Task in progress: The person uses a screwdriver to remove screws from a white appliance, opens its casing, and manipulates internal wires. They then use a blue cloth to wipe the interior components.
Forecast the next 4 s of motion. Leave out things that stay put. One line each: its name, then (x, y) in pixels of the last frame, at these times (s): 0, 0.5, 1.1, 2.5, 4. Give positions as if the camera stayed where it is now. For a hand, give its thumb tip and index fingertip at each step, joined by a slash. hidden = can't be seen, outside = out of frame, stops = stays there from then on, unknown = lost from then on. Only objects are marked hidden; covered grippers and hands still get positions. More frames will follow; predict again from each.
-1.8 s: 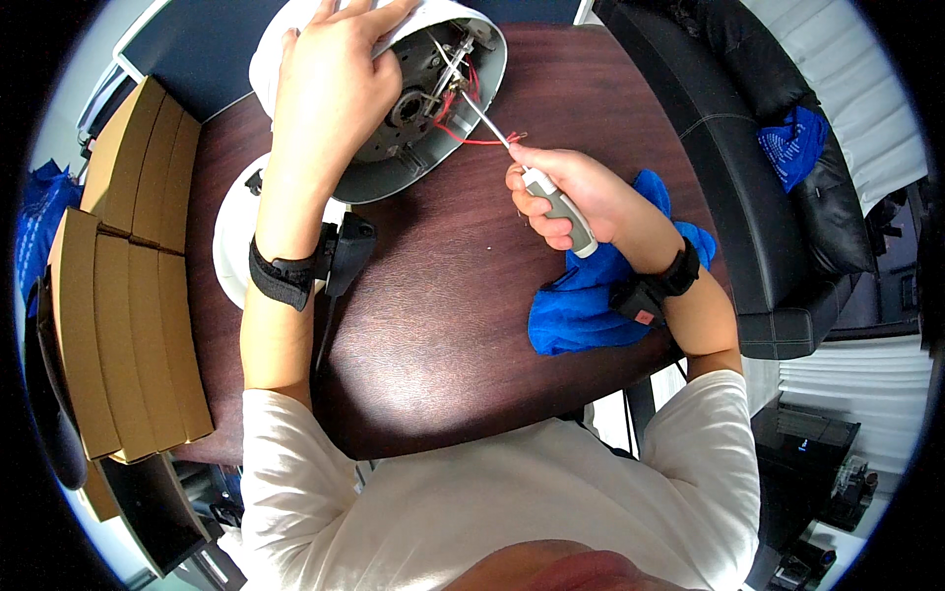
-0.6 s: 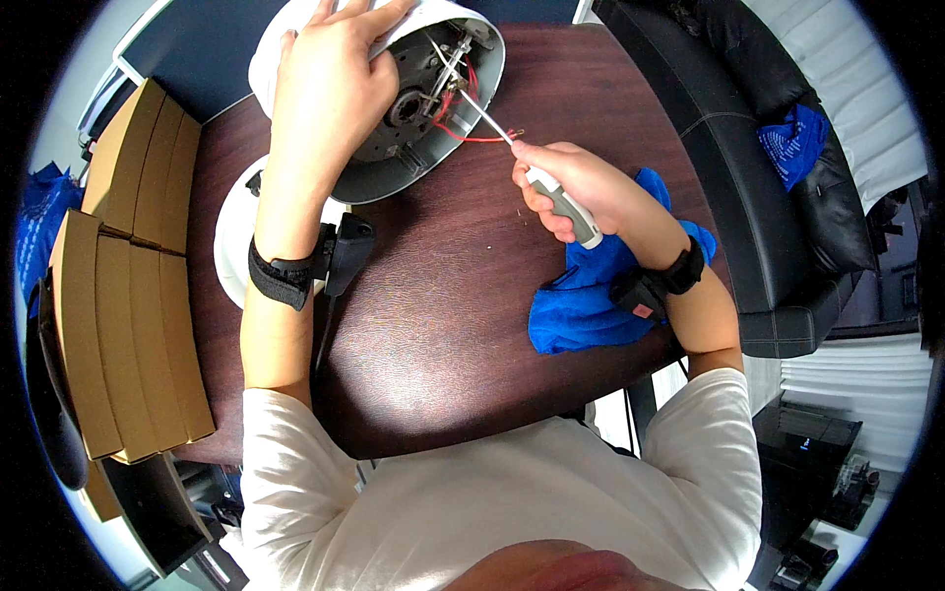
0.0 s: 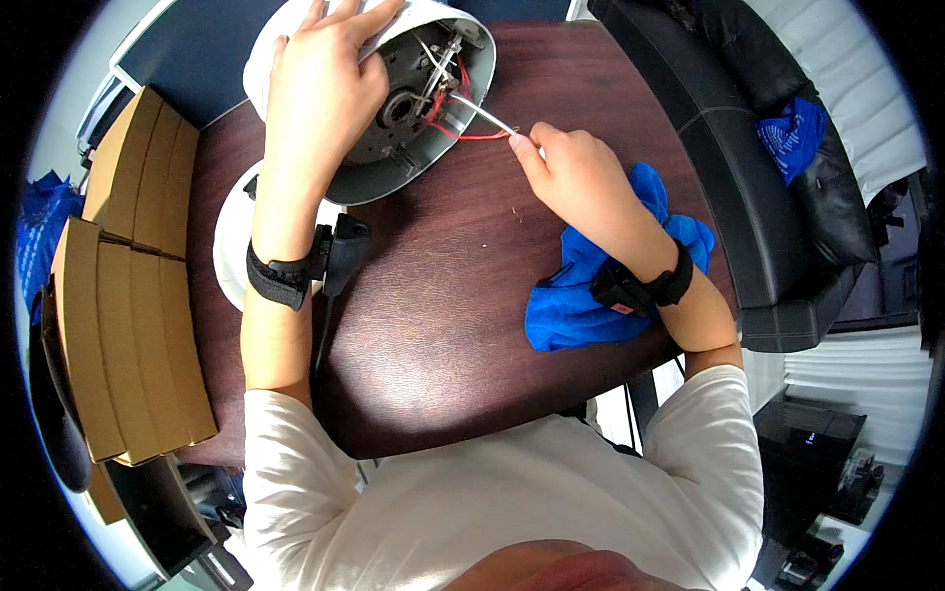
gray and white screwdriver: (517, 134) (545, 179) (536, 184) stops
right hand: (513, 142)/(538, 161) (511, 135)/(522, 179) (507, 140)/(514, 182) stops

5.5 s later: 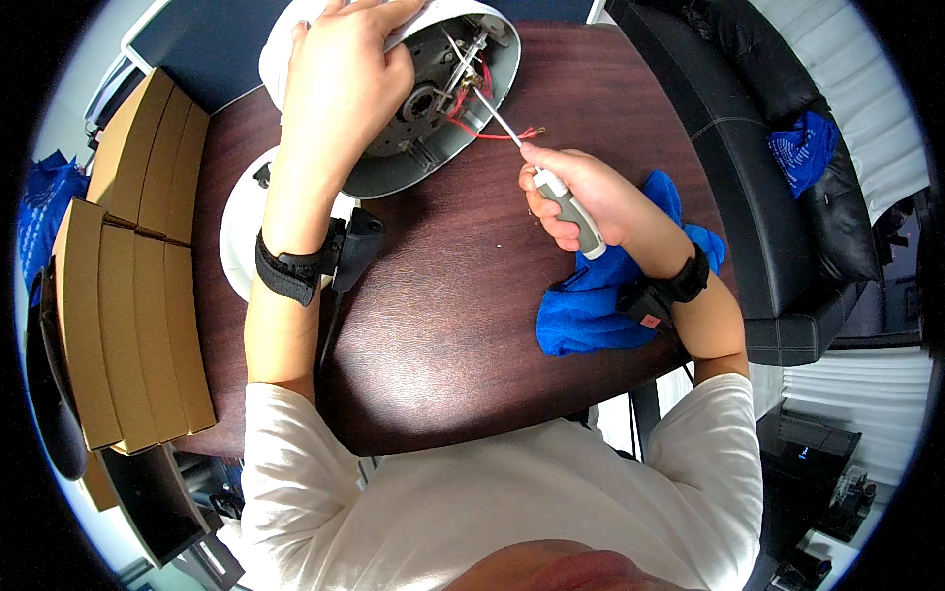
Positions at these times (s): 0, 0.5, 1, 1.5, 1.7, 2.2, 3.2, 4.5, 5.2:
white rice cooker body: hidden hidden (411, 87) (414, 86) (409, 87) (416, 91) (342, 73) (410, 117) (425, 96)
gray and white screwdriver: (552, 188) (543, 137) (547, 189) (555, 188) (536, 138) (555, 199) (509, 195) stops
red wire with ring terminals: (487, 137) (487, 137) (487, 137) (487, 137) (487, 137) (487, 137) (487, 137) (456, 116) (453, 103)
right hand: (528, 144)/(532, 188) (538, 141)/(563, 165) (521, 146)/(533, 193) (525, 144)/(535, 190) (532, 140)/(558, 160) (535, 158)/(541, 187) (559, 117)/(561, 123) (473, 76)/(476, 92) (467, 80)/(465, 99)

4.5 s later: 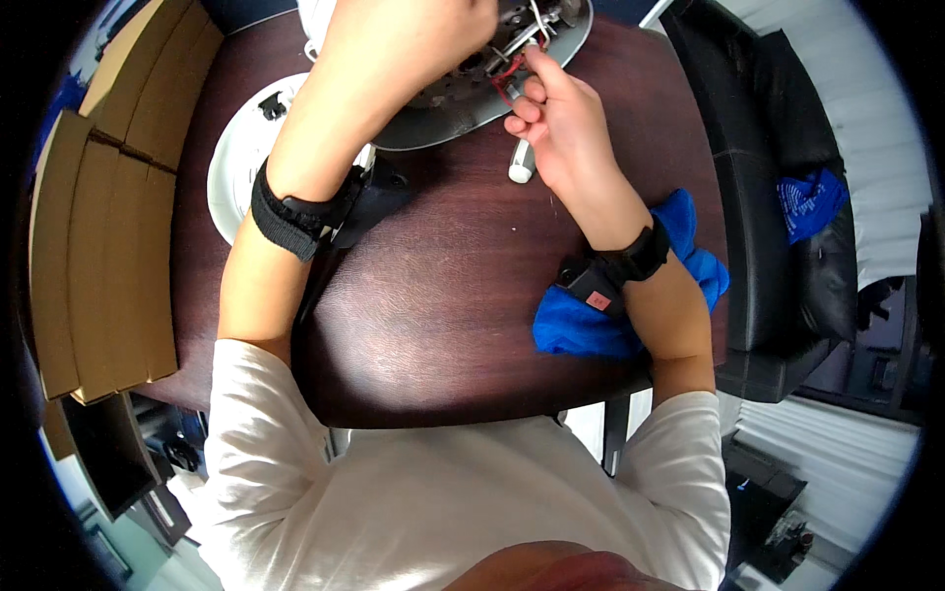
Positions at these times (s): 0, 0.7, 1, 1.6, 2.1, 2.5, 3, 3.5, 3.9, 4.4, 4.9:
white rice cooker body: (461, 74) (481, 55) (491, 60) (497, 48) (508, 47) (509, 50) (504, 53) (500, 11) stops
red wire with ring terminals: (502, 86) (503, 72) (500, 75) (505, 74) (502, 73) (502, 71) (504, 71) (524, 68) (518, 59) stops
left hand: outside outside (502, 22)/outside (533, 14)/outside (550, 12)/outside (548, 9)/outside (554, 10)/outside (515, 77)/(541, 57) (500, 82)/(481, 66) (504, 73)/(490, 63) (508, 63)/(490, 54)
right hand: (530, 49)/(528, 66) (522, 51)/(514, 70) (520, 52)/(506, 67) (513, 48)/(508, 68) (517, 46)/(510, 67) (519, 46)/(507, 68) (524, 45)/(508, 64) stops

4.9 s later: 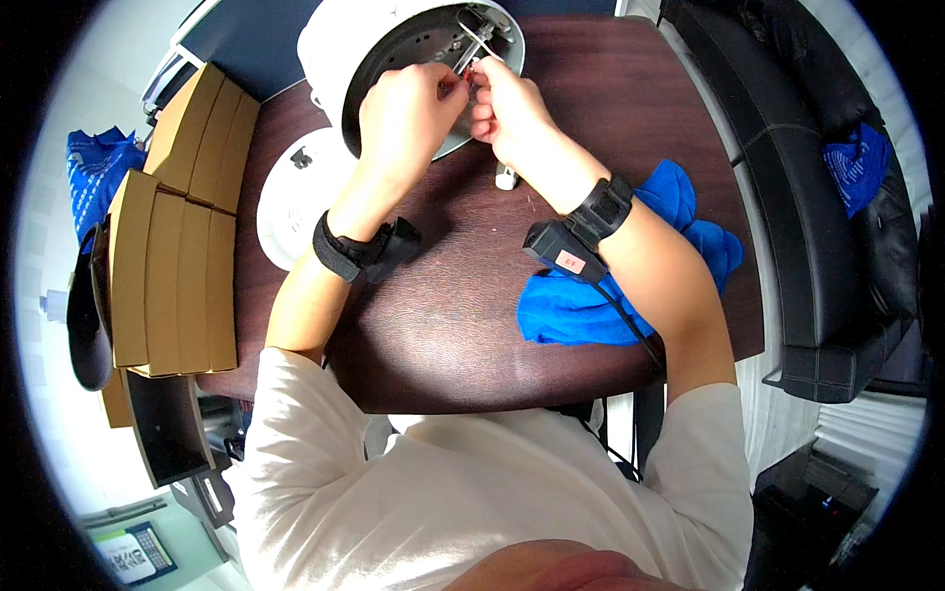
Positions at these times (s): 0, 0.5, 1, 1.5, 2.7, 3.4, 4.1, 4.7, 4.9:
red wire with ring terminals: (467, 80) (458, 111) (450, 145) (453, 145) (450, 145) (460, 145) (453, 139) (440, 152) (413, 134)
left hand: (463, 84)/(451, 80) (458, 82)/(445, 80) (452, 67)/(439, 63) (457, 58)/(447, 58) (461, 55)/(457, 52) (462, 50)/(461, 45) (461, 52)/(448, 53) (432, 67)/(416, 70) (400, 103)/(389, 97)
right hand: (474, 60)/(474, 81) (470, 61)/(471, 83) (471, 63)/(466, 84) (475, 62)/(468, 81) (477, 60)/(467, 76) (476, 57)/(474, 83) (474, 66)/(475, 82) (449, 70)/(449, 87) (431, 77)/(437, 84)

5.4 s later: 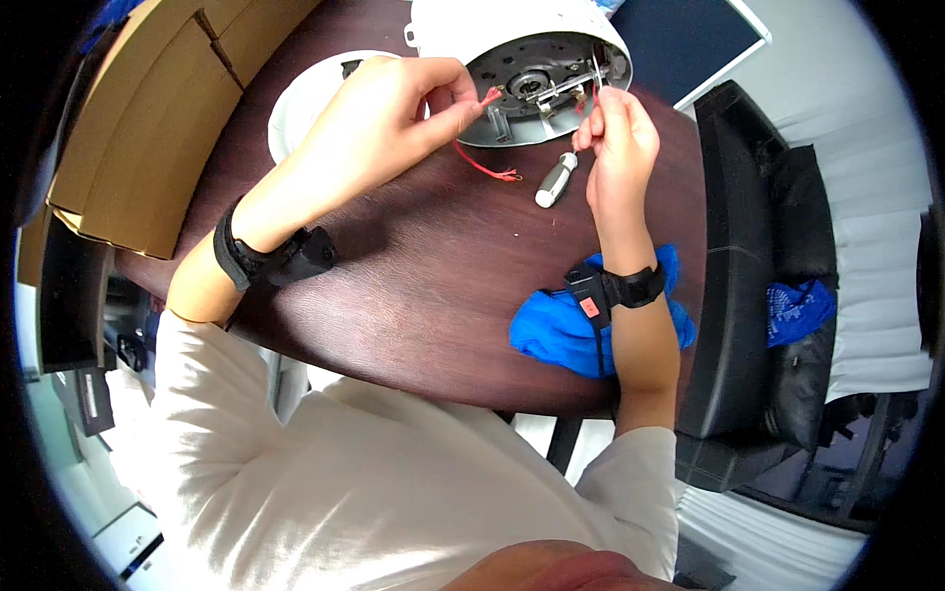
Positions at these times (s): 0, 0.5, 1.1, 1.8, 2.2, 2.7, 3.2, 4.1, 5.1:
red wire with ring terminals: (470, 160) (467, 156) (465, 156) (459, 155) (460, 158) (460, 161) (465, 185) (330, 144) (330, 144)
thin red lead wire: (595, 92) (576, 109) (590, 100) (637, 130) (654, 130) (611, 128) stops
left hand: (472, 112)/(457, 108) (463, 107)/(452, 106) (464, 105)/(448, 106) (462, 100)/(445, 102) (459, 101)/(443, 101) (460, 105)/(442, 107) (456, 123)/(449, 120) (301, 83)/(299, 90) (305, 82)/(305, 87)
right hand: (601, 91)/(591, 95) (528, 140)/(537, 144) (595, 105)/(604, 103) (682, 136)/(679, 134) (702, 142)/(699, 142) (671, 134)/(664, 139) (568, 138)/(563, 143) (285, 156)/(322, 171) (362, 456)/(434, 431)

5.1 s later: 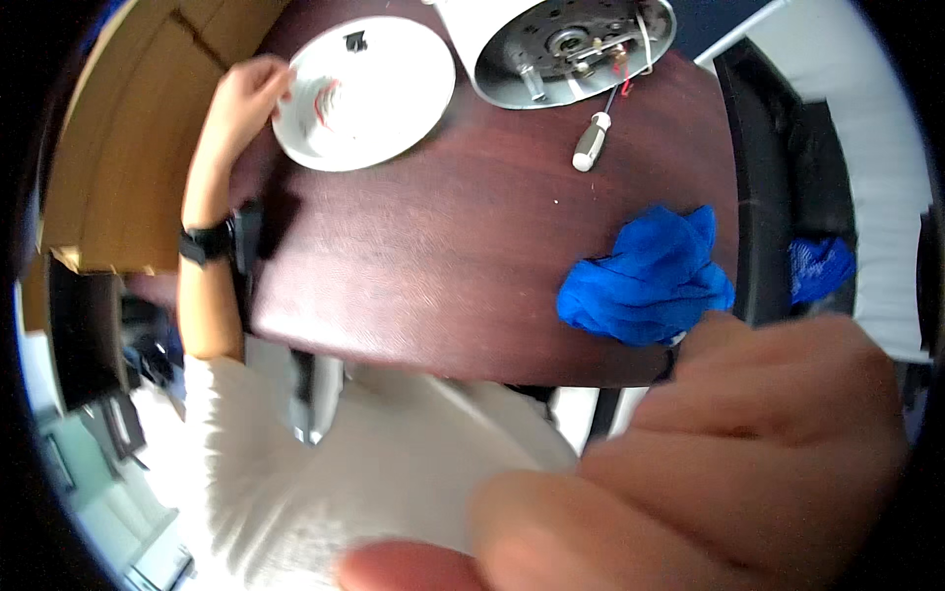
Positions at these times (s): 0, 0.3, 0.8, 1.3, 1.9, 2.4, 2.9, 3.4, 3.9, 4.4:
white rice cooker body: (558, 33) (558, 33) (558, 33) (562, 10) (594, 22) (608, 40) (607, 47) (608, 48) (600, 69) (594, 65)
blue cloth: (647, 281) (647, 281) (634, 267) (691, 130) (649, 156) (638, 158) (634, 163) (601, 206) (600, 208) (572, 231)
left hand: (290, 66)/(290, 70) (280, 68)/(282, 78) (433, 11)/outside outside outside outside (650, 5)/outside (661, 17)/outside (611, 33)/outside (614, 32)/outside
right hand: (414, 447)/(485, 412) (532, 245)/(586, 235) (662, 207)/(679, 194) (743, 113)/(757, 88) (636, 118)/(649, 87) (632, 115)/(642, 92) (601, 130)/(613, 124) (532, 143)/(540, 151) (577, 130)/(584, 121) (518, 165)/(535, 141)

